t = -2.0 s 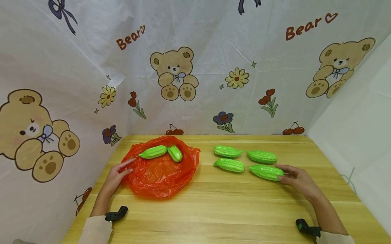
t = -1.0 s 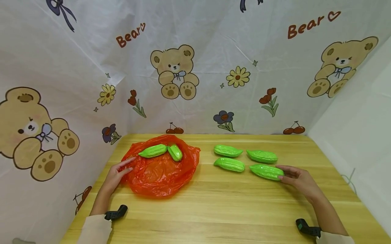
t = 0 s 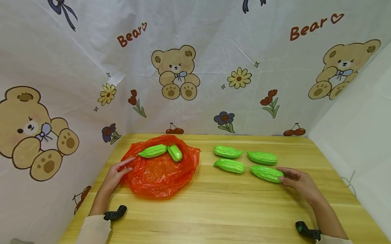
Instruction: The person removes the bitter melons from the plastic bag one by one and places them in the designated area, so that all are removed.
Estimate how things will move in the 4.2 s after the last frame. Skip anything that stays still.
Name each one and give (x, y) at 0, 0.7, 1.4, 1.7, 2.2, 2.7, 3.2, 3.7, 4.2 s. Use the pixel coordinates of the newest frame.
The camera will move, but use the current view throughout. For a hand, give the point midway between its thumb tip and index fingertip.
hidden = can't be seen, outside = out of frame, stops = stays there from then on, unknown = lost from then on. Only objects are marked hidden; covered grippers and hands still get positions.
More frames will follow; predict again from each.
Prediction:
right hand: (282, 174) (292, 170) (296, 164) (291, 164) (275, 167) (250, 169) (224, 175) (202, 174) (186, 166)

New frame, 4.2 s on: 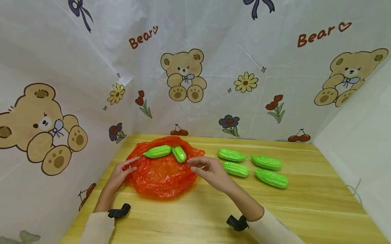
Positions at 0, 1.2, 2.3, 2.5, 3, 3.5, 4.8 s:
right hand: (192, 167) (183, 154) (181, 153) (181, 154) (181, 155) (182, 154) (183, 157)

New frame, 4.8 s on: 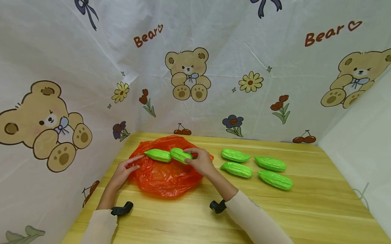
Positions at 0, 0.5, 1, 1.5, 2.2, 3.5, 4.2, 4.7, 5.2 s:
green bitter melon: (181, 156) (186, 156) (194, 161) (204, 169) (216, 180) (233, 182) (235, 182) stops
right hand: (186, 157) (193, 158) (203, 164) (214, 172) (227, 183) (244, 183) (246, 184) stops

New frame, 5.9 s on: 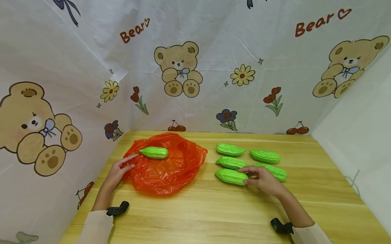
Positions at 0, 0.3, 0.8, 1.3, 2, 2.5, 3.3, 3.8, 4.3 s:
right hand: (244, 177) (244, 177) (244, 176) (247, 172) (243, 172) (236, 176) (204, 167) (188, 160) (178, 152)

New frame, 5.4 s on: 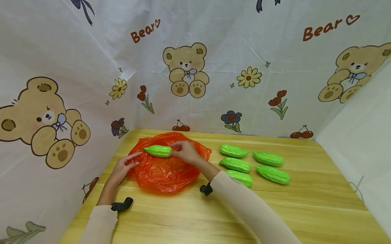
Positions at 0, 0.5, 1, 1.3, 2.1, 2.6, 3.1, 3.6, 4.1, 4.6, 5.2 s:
green bitter melon: (159, 150) (159, 151) (158, 151) (159, 151) (159, 152) (162, 153) (163, 153) (168, 154) (177, 153) (189, 156) (204, 160)
right hand: (172, 151) (169, 150) (167, 151) (167, 151) (167, 153) (169, 153) (171, 154) (177, 154) (187, 153) (200, 156) (216, 161)

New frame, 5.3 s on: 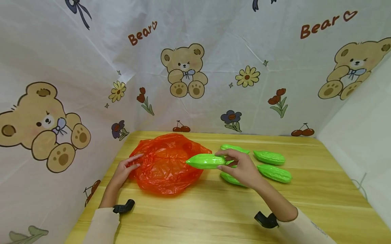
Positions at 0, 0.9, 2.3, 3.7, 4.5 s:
green bitter melon: (206, 161) (228, 171) (265, 179) (279, 190) (277, 193)
right hand: (219, 162) (241, 171) (280, 181) (296, 192) (293, 196)

